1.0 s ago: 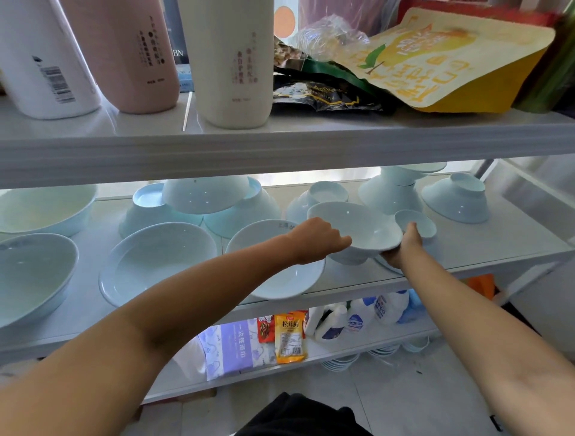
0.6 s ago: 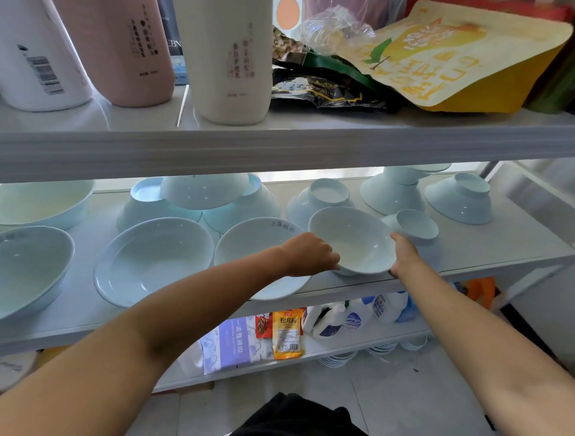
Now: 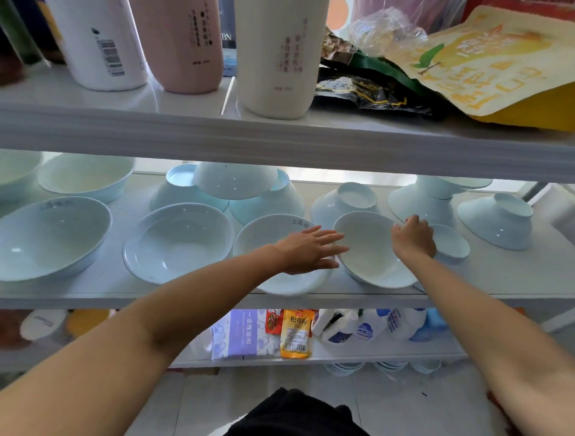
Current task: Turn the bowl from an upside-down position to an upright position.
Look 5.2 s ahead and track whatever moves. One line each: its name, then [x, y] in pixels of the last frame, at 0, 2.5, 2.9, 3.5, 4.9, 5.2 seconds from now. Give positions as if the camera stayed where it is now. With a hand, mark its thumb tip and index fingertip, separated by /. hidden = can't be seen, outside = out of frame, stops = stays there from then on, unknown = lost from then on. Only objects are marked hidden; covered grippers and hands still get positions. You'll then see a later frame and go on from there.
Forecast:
pale blue ceramic bowl: [375, 251] [371, 235] stops
pale blue bowl with inner ring: [235, 178] hidden hidden [281, 182] outside [574, 254]

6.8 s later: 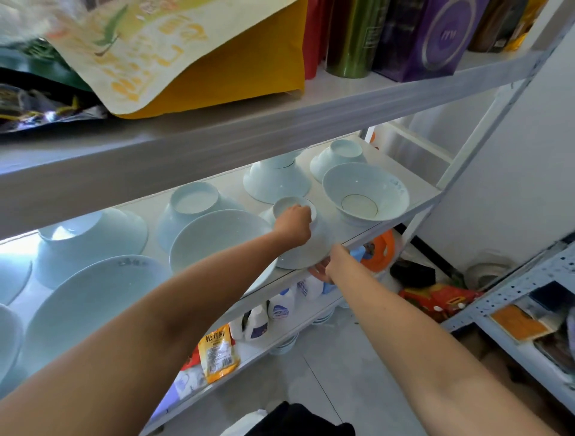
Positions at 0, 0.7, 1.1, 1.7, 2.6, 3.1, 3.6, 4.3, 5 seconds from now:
pale blue bowl with lettering: [299, 239] [315, 241] [315, 245] [313, 206] [302, 217] [308, 210] [307, 206] [312, 200] [312, 200]
left hand: [302, 223]/[303, 223] [312, 228]/[319, 227] [311, 205]/[309, 221] [283, 189]/[284, 207] [259, 223]/[258, 196] [253, 230]/[260, 196] [255, 238]/[261, 207] [135, 252]/[124, 228] outside
right hand: [324, 245]/[316, 245] [338, 239]/[341, 244] [358, 231]/[353, 230] [315, 180]/[328, 193] [295, 226]/[310, 224] [326, 243]/[316, 242] [332, 246]/[328, 241] [166, 246]/[164, 232] outside

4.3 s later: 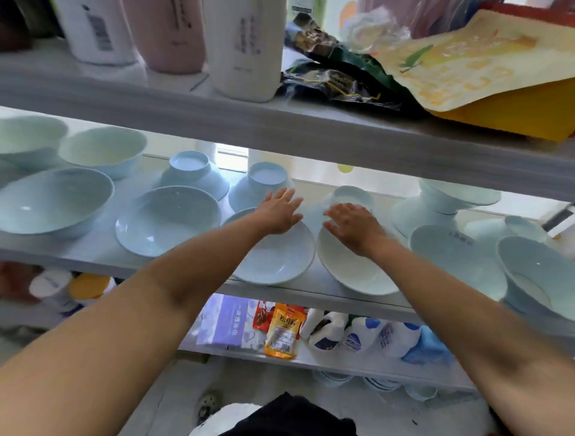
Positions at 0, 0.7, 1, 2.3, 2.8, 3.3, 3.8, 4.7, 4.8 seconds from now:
pale blue ceramic bowl: [191, 175] [191, 175] [188, 174] [170, 162] [175, 164] stops
pale blue ceramic bowl: [261, 184] [261, 184] [261, 184] [261, 184] [261, 184] [261, 184] [271, 191] stops
left hand: [301, 213]/[300, 194] [196, 177]/[191, 170] [175, 170]/[182, 168] [143, 164]/[144, 159] [147, 174]/[144, 152] [226, 181]/[244, 167] [258, 180]/[263, 184] [260, 171]/[262, 175] [260, 168]/[259, 170]
right hand: [325, 221]/[325, 211] [221, 188]/[223, 177] [208, 186]/[214, 179] [184, 165]/[180, 161] [189, 175]/[196, 171] [269, 195]/[269, 182] [281, 203]/[289, 191] [282, 197]/[285, 206] [285, 191]/[285, 193]

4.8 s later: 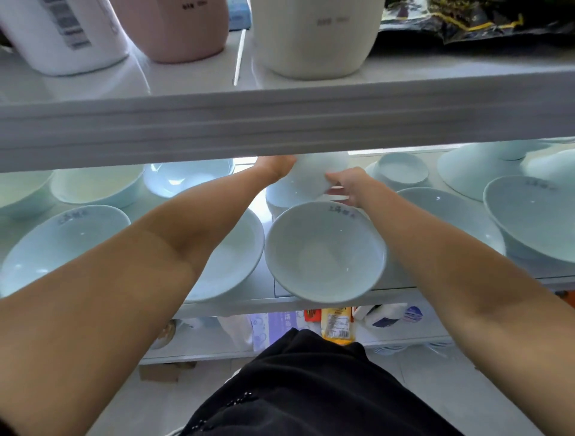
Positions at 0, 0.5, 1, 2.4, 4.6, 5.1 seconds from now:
pale blue ceramic bowl: [307, 178] [295, 169] [296, 172] [290, 174] stops
left hand: [288, 157]/[290, 160] [266, 161]/[271, 165] [272, 167]/[271, 165] [423, 177]/[413, 182] unknown
right hand: [325, 178]/[327, 180] [315, 151]/[315, 162] [290, 195]/[290, 194] [430, 187]/[425, 173] [429, 165]/[436, 172] [435, 157]/[436, 153]

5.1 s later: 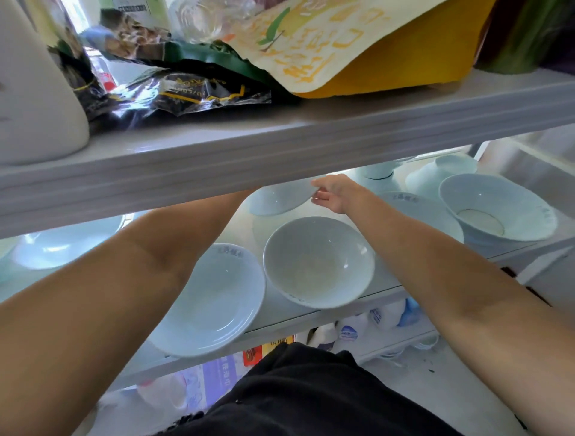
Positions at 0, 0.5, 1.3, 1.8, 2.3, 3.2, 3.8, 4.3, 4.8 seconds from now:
pale blue ceramic bowl: [281, 196] [299, 187] [299, 193] [296, 196] stops
pale blue ceramic bowl: [440, 173] [440, 173] [440, 173] [440, 173] [440, 173] [456, 167] [471, 173] [482, 164] [498, 151]
right hand: [309, 187]/[310, 182] [316, 179]/[314, 183] [294, 211]/[290, 213] [324, 208]/[325, 195] [415, 198]/[414, 185] [501, 174]/[496, 180] [493, 172]/[488, 190] [505, 166]/[494, 171] [510, 132]/[528, 131]

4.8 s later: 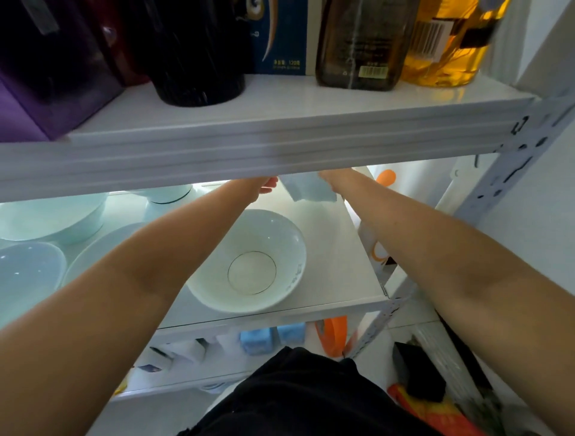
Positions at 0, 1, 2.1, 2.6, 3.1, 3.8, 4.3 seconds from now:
pale blue ceramic bowl: [307, 186] [295, 191] [285, 176] stops
pale blue ceramic bowl: [162, 193] [162, 193] [156, 176] hidden hidden hidden hidden
pale blue ceramic bowl: [171, 208] [171, 208] [171, 208] [171, 208] [171, 208] [171, 208] [184, 203]
left hand: [274, 174]/[276, 177] [250, 202]/[253, 198] [120, 198]/[129, 194] [137, 203]/[139, 200] [132, 207]/[130, 200] [138, 206]/[135, 195] [143, 208]/[158, 201]
right hand: [318, 164]/[320, 168] [327, 207]/[316, 213] [190, 182]/[199, 175] [197, 186]/[198, 180] [192, 192]/[184, 177] [191, 198]/[180, 187] [194, 204]/[183, 195]

